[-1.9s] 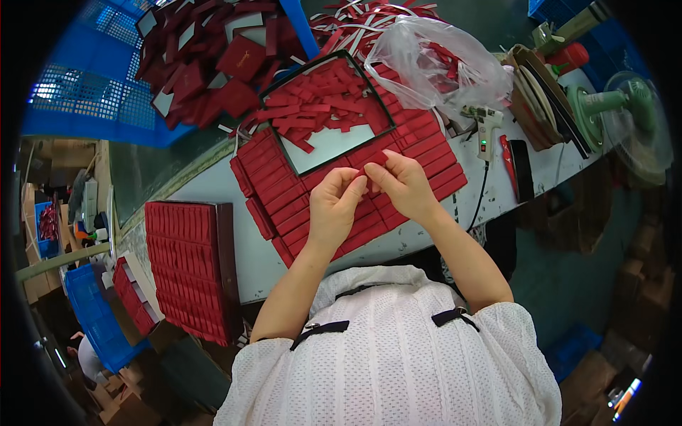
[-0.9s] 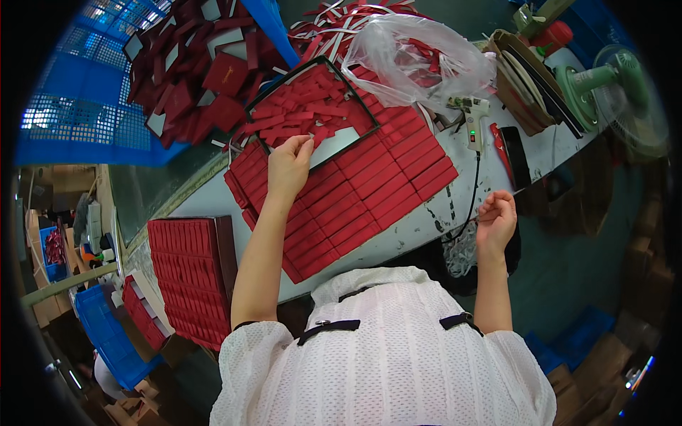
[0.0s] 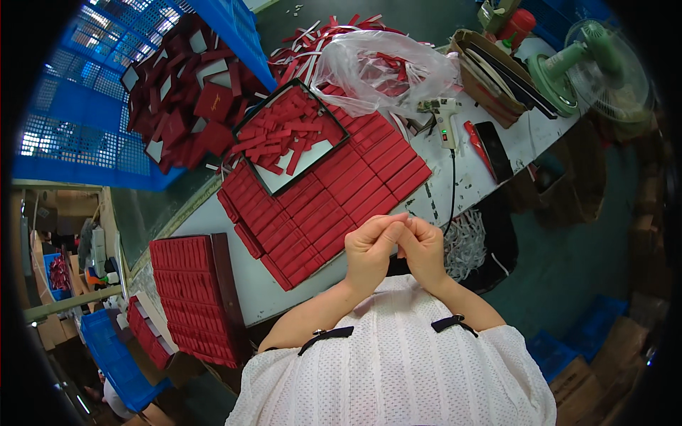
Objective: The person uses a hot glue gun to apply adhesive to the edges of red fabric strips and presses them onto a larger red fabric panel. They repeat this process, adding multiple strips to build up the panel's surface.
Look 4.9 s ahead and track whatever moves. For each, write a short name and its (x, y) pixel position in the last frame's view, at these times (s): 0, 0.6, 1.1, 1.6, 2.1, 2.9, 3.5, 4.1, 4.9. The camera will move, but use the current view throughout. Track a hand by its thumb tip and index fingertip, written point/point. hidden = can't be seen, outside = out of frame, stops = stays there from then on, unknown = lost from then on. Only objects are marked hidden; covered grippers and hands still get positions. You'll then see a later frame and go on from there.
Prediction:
clear plastic bag: (384, 70) (384, 70) (384, 70) (368, 56) (353, 56) (334, 27) (314, 66) hidden hidden
white hot glue gun: (443, 111) (443, 111) (443, 111) (443, 111) (443, 111) (437, 115) (494, 122) (421, 161) (374, 189)
left hand: (397, 225)/(403, 216) (361, 197)/(365, 216) (350, 105)/(358, 86) (311, 53)/(314, 49) (345, 66)/(354, 61) (344, 45)/(348, 19) (292, 190)/(291, 181) (370, 231)/(333, 198) (374, 230)/(336, 197)
right hand: (392, 225)/(396, 241) (408, 225)/(405, 226) (445, 106)/(460, 79) (421, 63)/(423, 62) (440, 115)/(458, 106) (434, 143)/(444, 131) (484, 153)/(475, 135) (428, 191)/(412, 186) (374, 213)/(376, 207)

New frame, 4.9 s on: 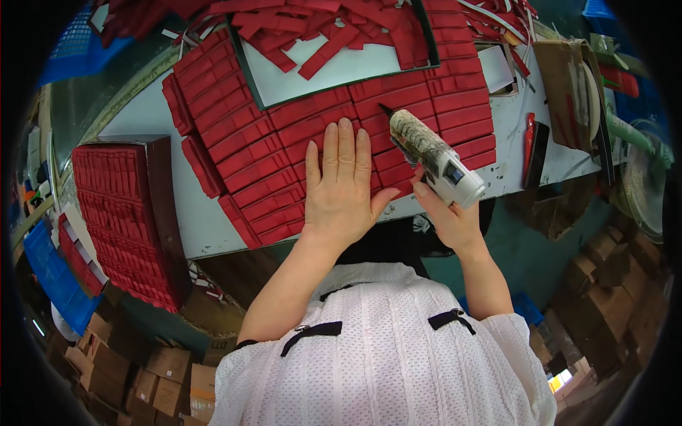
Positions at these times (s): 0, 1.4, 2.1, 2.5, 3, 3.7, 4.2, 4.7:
white hot glue gun: (437, 160) (449, 159) (442, 180) (456, 186) (449, 191) (437, 212) (457, 216) (443, 211)
right hand: (415, 185)/(417, 173) (424, 186)/(428, 175) (420, 206)/(430, 194) (434, 217)/(432, 193) (427, 217)/(434, 208) (419, 236)/(428, 228) (432, 241)/(434, 219) (421, 235)/(427, 224)

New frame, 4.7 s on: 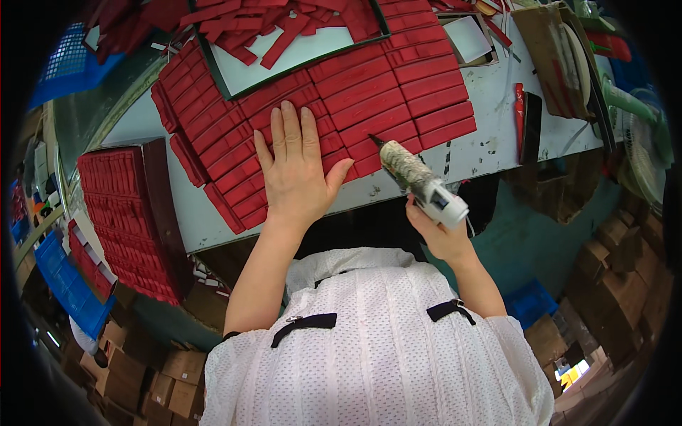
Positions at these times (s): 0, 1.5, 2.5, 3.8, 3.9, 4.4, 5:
white hot glue gun: (423, 184) (496, 52) stops
red fabric strip: hidden hidden (343, 50) (353, 81) (355, 81) (361, 79) (356, 85)
left hand: (348, 162)/(305, 110) (343, 165)/(305, 115) (312, 59)/(329, 73) (330, 99)/(324, 110) (331, 99)/(322, 108) (329, 105)/(337, 82) (324, 120)/(340, 89)
right hand: (404, 213)/(410, 202) (506, 33)/(516, 48) (377, 60)/(368, 51) (380, 78)/(409, 53) (381, 79)/(410, 54) (390, 61)/(411, 50) outside

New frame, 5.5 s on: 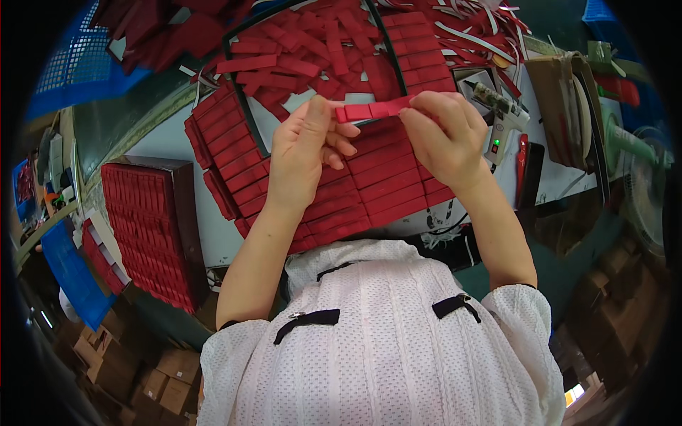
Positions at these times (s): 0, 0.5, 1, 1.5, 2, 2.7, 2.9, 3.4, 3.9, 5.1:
red fabric strip: (372, 110) (406, 143) (386, 176) (386, 153) (381, 154) (385, 155) (389, 154) (390, 155) hidden hidden
red fabric strip: hidden hidden hidden hidden hidden hidden hidden hidden (339, 82) (387, 168)
left hand: (319, 105)/(347, 105) (362, 121)/(378, 155) (361, 183)/(362, 189) (364, 164)/(353, 177) (363, 164)/(352, 176) (361, 174)/(383, 155) (355, 176)/(392, 152) (362, 176)/(395, 148) (319, 137)/(344, 134) (367, 173)/(363, 181)
right hand: (411, 120)/(411, 114) (429, 163)/(430, 154) (433, 172)/(437, 176) (426, 145)/(436, 131) (403, 147)/(431, 126) (405, 147)/(432, 128) (409, 146)/(433, 127) (382, 105)/(399, 102) (365, 84)/(370, 81) (404, 159)/(433, 151)

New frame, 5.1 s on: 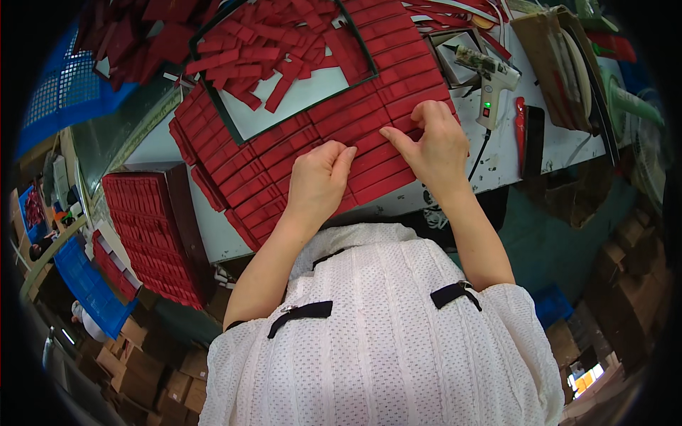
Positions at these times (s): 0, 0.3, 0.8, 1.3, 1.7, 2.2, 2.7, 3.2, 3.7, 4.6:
red fabric strip: (281, 88) (281, 88) (281, 88) (280, 94) (349, 148) (379, 157) (373, 160) (373, 159) (376, 157) hidden
left hand: (350, 151)/(347, 160) (347, 156)/(340, 165) (353, 164)/(370, 135) (326, 165)/(326, 139) (332, 147)/(325, 150) (355, 164)/(345, 173) (355, 170)/(347, 177) (352, 169)/(345, 171) (363, 183)/(365, 150) (386, 141)/(389, 92)

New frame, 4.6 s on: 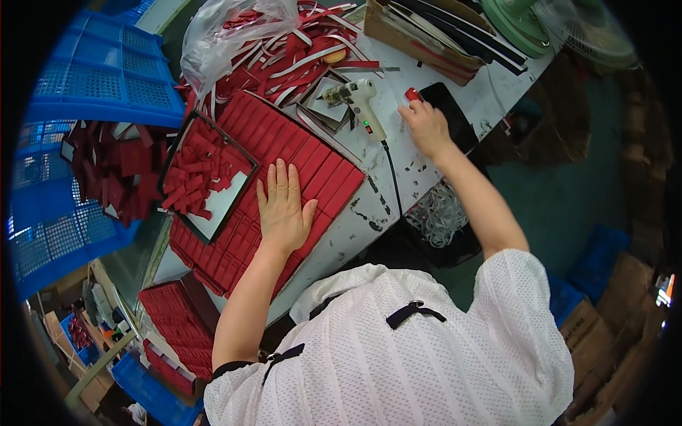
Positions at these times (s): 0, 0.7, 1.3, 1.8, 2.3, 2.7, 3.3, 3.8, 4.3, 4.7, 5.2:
white hot glue gun: (357, 97) (357, 97) (357, 97) (357, 102) (365, 101) (364, 98) (376, 89) (449, 118) (392, 159) (337, 180) (332, 186)
translucent glue stick: (496, 92) (398, 109) (422, 96) (456, 77) (450, 88) (440, 82) (467, 56) (514, 129) (499, 162) (476, 187) (482, 231)
left hand: (312, 201)/(290, 165) (311, 207)/(287, 172) (345, 200)/(321, 153) (386, 130)/(366, 128) (391, 136)/(371, 131) (397, 147)/(373, 127) (327, 234)/(291, 200) (323, 235)/(281, 205) (324, 224)/(282, 190) (332, 215)/(290, 180) (333, 217)/(289, 181)
right hand: (412, 119)/(406, 115) (405, 106)/(393, 89) (401, 97)/(399, 94) (394, 90)/(388, 84) (383, 99)/(399, 103) (390, 129)/(398, 118) (374, 119)/(383, 104) (459, 135)/(430, 130) (404, 184)/(389, 176) (354, 206)/(348, 193) (349, 211)/(354, 203)

